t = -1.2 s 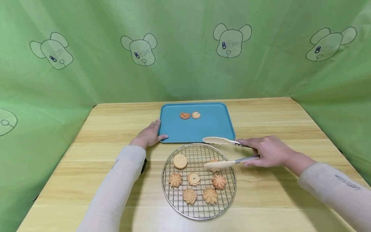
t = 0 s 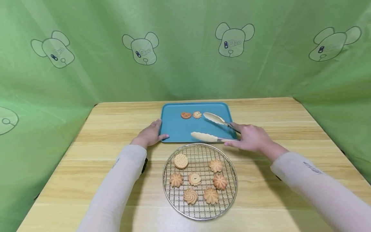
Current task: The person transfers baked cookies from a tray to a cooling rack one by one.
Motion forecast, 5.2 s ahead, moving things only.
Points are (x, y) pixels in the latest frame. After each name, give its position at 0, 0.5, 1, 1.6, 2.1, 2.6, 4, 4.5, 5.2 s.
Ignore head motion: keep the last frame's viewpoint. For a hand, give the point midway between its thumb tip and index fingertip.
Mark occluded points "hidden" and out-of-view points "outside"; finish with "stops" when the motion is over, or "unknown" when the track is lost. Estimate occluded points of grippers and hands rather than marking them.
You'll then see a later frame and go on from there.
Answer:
metal tongs with cream tips: (223, 132) (219, 127) (216, 122) (214, 122) (213, 121) (215, 119) (226, 130) (227, 138) (226, 145)
pale ring cookie with dark specks: (197, 115) (197, 115) (197, 115) (197, 115) (198, 114) (199, 112) (200, 125) (199, 138) (198, 152)
right hand: (236, 133) (231, 127) (228, 123) (226, 122) (226, 122) (227, 120) (241, 131) (242, 138) (241, 145)

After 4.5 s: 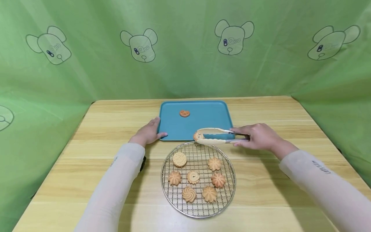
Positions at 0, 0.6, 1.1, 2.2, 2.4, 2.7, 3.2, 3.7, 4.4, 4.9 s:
metal tongs with cream tips: (226, 137) (225, 144) (222, 149) (217, 143) (217, 143) (215, 140) (212, 135) (208, 127) (205, 121) (201, 120)
pale ring cookie with dark specks: (198, 137) (197, 150) (195, 159) (195, 162) stops
right hand: (241, 137) (240, 143) (237, 147) (231, 142) (230, 142) (228, 139) (224, 134) (221, 126) (218, 121) (213, 121)

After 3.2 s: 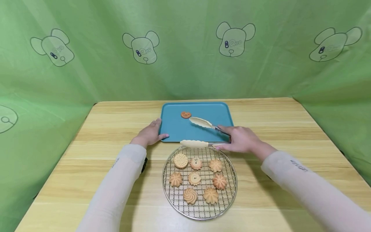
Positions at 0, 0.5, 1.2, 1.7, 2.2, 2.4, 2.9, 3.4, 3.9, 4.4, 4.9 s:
metal tongs with cream tips: (213, 137) (209, 128) (207, 123) (202, 122) (202, 121) (202, 121) (202, 121) (203, 120) (209, 121) (218, 126) (225, 131)
brown pretzel-shaped cookie: (186, 115) (186, 115) (186, 115) (186, 115) (186, 115) (186, 115) (187, 114) (187, 114) (189, 114) (194, 120) (198, 128)
right hand: (226, 136) (222, 128) (219, 122) (214, 122) (214, 122) (214, 122) (214, 122) (216, 121) (222, 122) (233, 126) (240, 132)

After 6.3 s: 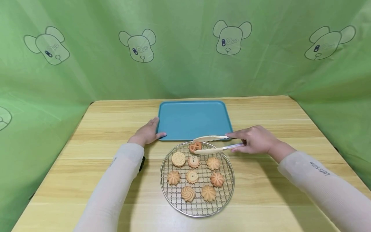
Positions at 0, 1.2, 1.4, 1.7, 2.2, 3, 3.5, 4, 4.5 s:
metal tongs with cream tips: (224, 142) (219, 138) (218, 136) (216, 132) (217, 126) (229, 117) (238, 114) (246, 114) (252, 116)
right hand: (238, 142) (232, 137) (231, 135) (228, 132) (229, 126) (240, 118) (247, 118) (255, 120) (260, 122)

